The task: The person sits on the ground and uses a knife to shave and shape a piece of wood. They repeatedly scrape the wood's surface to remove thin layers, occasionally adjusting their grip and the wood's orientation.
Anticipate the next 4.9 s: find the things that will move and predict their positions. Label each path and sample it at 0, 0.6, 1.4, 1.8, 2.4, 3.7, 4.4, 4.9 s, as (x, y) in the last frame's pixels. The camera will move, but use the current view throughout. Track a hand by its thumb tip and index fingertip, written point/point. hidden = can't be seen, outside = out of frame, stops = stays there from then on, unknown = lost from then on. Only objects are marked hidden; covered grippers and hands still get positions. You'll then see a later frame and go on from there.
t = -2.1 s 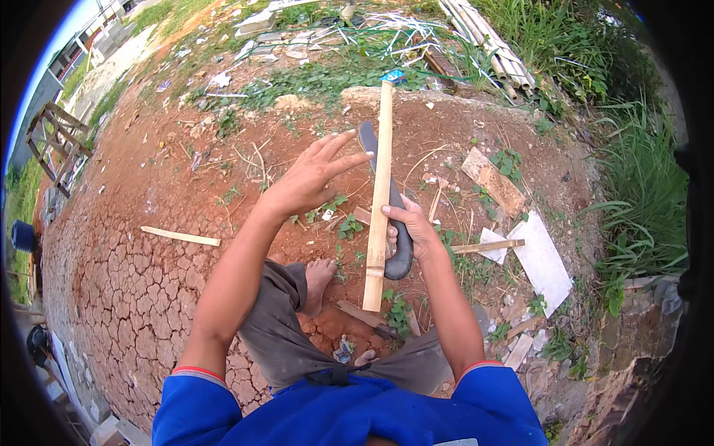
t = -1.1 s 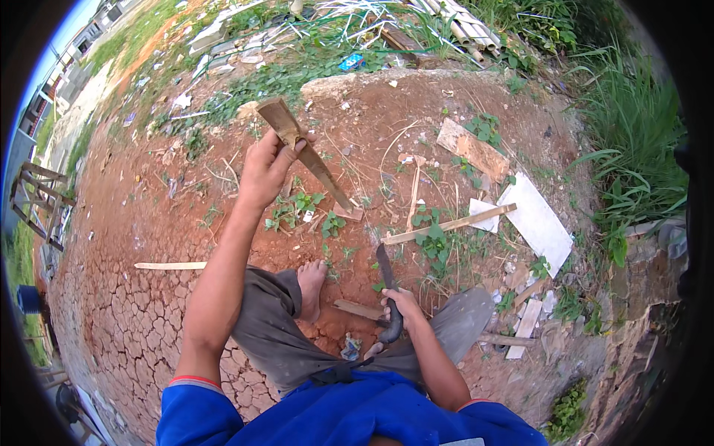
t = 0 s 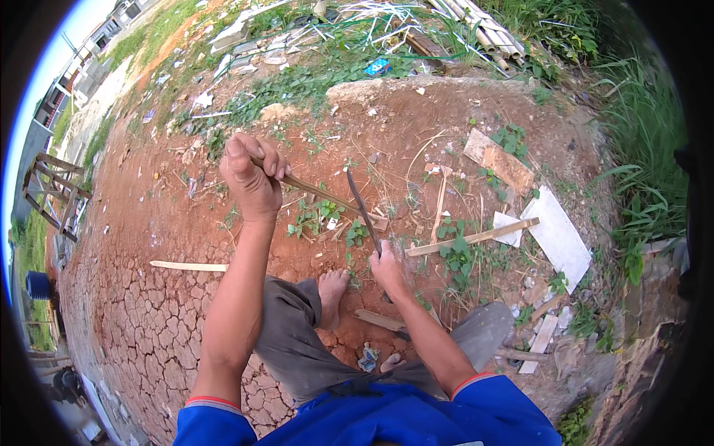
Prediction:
flat bamboo strip with a node: (301, 186) (311, 182) (314, 175) (322, 170) (335, 179) (320, 187) (312, 192) (312, 193)
machete with black handle: (365, 217) (331, 202) (378, 222) (378, 222) (326, 188) (384, 221) (367, 229) (400, 221)
left hand: (229, 137)/(256, 150) (208, 140)/(238, 150) (221, 129)/(258, 124) (237, 124)/(263, 123) (242, 114)/(262, 133) (204, 128)/(221, 145) (193, 140)/(204, 160) (172, 156)/(190, 163)
right hand: (367, 245)/(374, 236) (365, 244)/(367, 237) (382, 254)/(390, 244) (374, 248)/(382, 246) (354, 237)/(360, 226) (390, 251)/(396, 249) (378, 259)/(384, 250) (388, 237)/(389, 242)

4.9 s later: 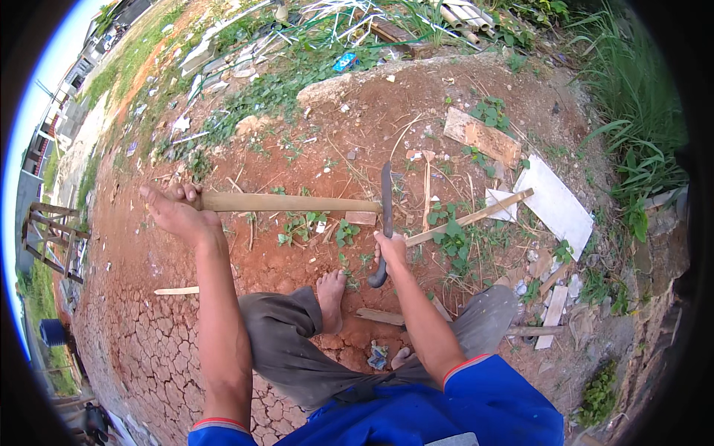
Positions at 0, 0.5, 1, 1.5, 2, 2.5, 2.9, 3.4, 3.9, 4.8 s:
flat bamboo strip with a node: (284, 203) (365, 163) (329, 151) (290, 171) (313, 161) (302, 175) (301, 183) (310, 195) (302, 195) (308, 187)
machete with black handle: (387, 214) (523, 162) (492, 91) (434, 278) (434, 265) (394, 243) (382, 226) (358, 210) (298, 210) (309, 207)
left hand: (143, 191)/(163, 194) (199, 175)/(213, 182) (318, 149)/(336, 163) (280, 131)/(289, 150) (304, 130)/(315, 147) (232, 121)/(249, 117) (221, 136)/(246, 136) (207, 142)/(218, 143) (193, 143)/(205, 159) (206, 135)/(221, 155)
right hand: (377, 232)/(379, 237) (490, 149)/(490, 151) (412, 164)/(437, 126) (429, 301)/(438, 291) (429, 294)/(437, 285) (397, 273)/(408, 260) (381, 262)/(393, 251) (361, 258)/(375, 241) (324, 254)/(331, 237) (349, 249)/(356, 236)

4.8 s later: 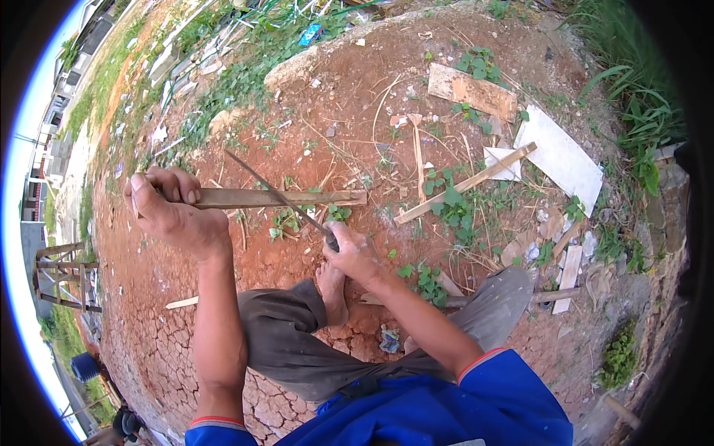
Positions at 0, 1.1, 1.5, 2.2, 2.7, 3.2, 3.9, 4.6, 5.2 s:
flat bamboo strip with a node: (259, 198) (260, 199) (257, 197) (258, 191) (324, 156) (280, 148) (265, 154) (251, 189) (256, 196)
machete with black handle: (288, 202) (316, 205) (340, 212) (377, 206) (505, 141) (365, 13) (427, 192) (300, 191) (331, 208)
left hand: (135, 177)/(157, 191) (124, 189)/(149, 199) (123, 198)/(146, 195) (112, 194)/(160, 188) (150, 215)/(167, 208) (296, 136)/(301, 116) (255, 128)/(262, 124) (154, 140)/(173, 143) (133, 173)/(160, 181)
right hand: (337, 240)/(344, 224) (345, 238)/(351, 225) (363, 239)/(367, 224) (382, 237)/(392, 232) (465, 133)/(467, 136) (343, 110)/(358, 91) (414, 239)/(420, 231) (325, 242)/(337, 217) (339, 237)/(346, 220)

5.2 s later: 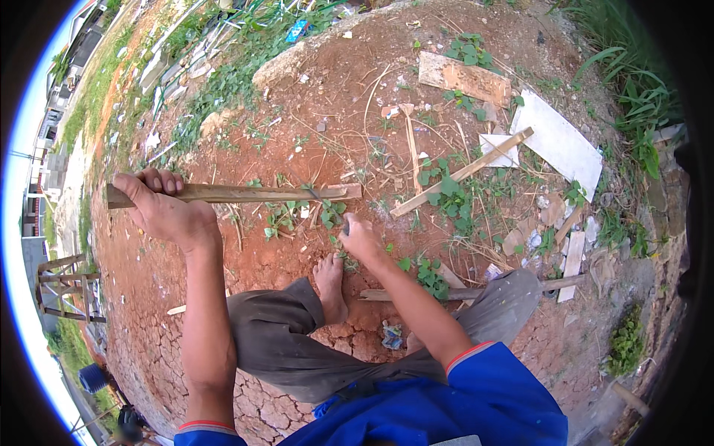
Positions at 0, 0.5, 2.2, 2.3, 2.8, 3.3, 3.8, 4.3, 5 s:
flat bamboo strip with a node: (240, 194) (232, 197) (236, 195) (237, 195) (234, 188) (230, 195) (198, 207) (211, 215) (186, 203)
machete with black handle: (324, 204) (349, 212) (361, 196) (360, 199) (354, 208) (347, 209) (344, 190) (367, 179) (358, 192)
left hand: (115, 179)/(143, 185) (111, 189)/(140, 193) (117, 196)/(145, 196) (115, 200)/(143, 195) (106, 209)/(135, 200) (105, 210)/(126, 208) (119, 210)/(140, 206) (140, 172)/(154, 175) (110, 211)/(143, 166)
right hand: (333, 233)/(340, 215) (348, 234)/(355, 223) (373, 219)/(382, 211) (369, 222)/(378, 212) (355, 227)/(362, 213) (352, 232)/(357, 219) (374, 224)/(377, 215) (379, 213)/(383, 206) (367, 227)/(375, 219)

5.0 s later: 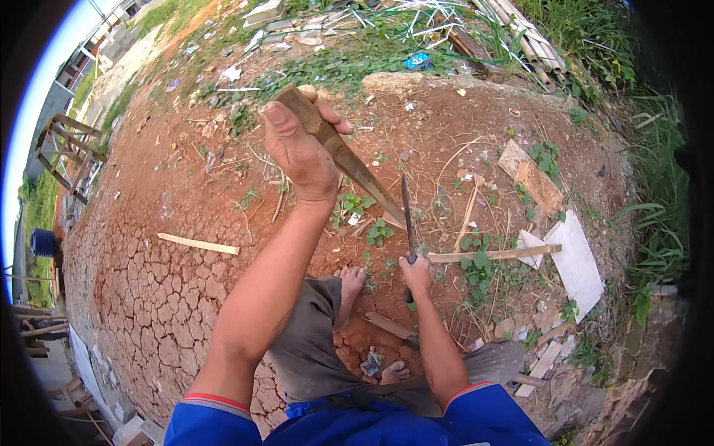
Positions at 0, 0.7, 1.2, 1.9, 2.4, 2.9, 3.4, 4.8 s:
flat bamboo strip with a node: (347, 159) (348, 156) (351, 155) (349, 163) (339, 166) (462, 188) (475, 156) (357, 154)
machete with black handle: (408, 226) (398, 219) (398, 241) (395, 245) (434, 235) (618, 252) (560, 92) (434, 253)
left hand: (264, 108)/(310, 95) (240, 91)/(290, 93) (244, 90)/(294, 94) (274, 88)/(287, 97) (245, 103)/(259, 98) (278, 130)/(275, 143) (478, 179)/(473, 159) (298, 77)/(318, 86)
right hand: (402, 259)/(409, 256) (398, 257)/(404, 256) (400, 259)/(408, 256) (391, 260)/(401, 252) (418, 255)/(417, 260) (574, 229)/(581, 219) (493, 164)/(504, 148) (426, 289)/(436, 289)

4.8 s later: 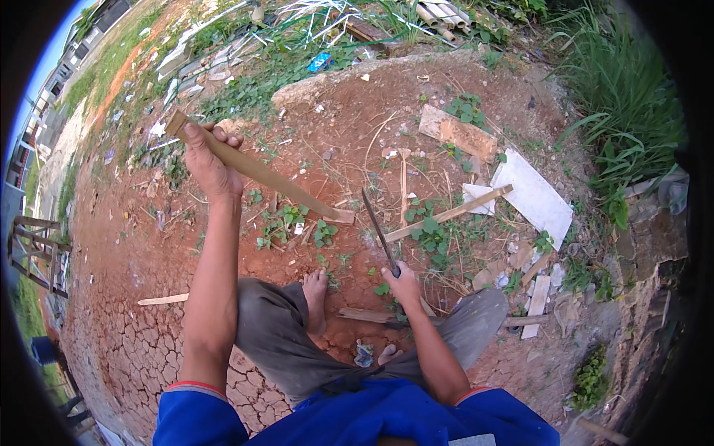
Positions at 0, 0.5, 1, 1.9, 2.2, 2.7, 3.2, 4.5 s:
machete with black handle: (379, 234) (387, 247) (381, 250) (382, 155) (351, 217) (346, 164) (345, 157) (348, 204)
left hand: (189, 127)/(211, 126) (197, 130)/(226, 130) (186, 134)/(213, 139) (205, 116)/(207, 132) (208, 113)/(211, 130) (198, 120)/(199, 134) (196, 121)/(197, 135) (188, 136)/(190, 150)
right hand: (383, 270)/(394, 267) (388, 277)/(394, 279) (380, 276)/(385, 282) (363, 211)/(373, 202) (358, 239)/(368, 235) (357, 219)/(363, 213) (353, 216)/(360, 213) (357, 234)/(363, 236)

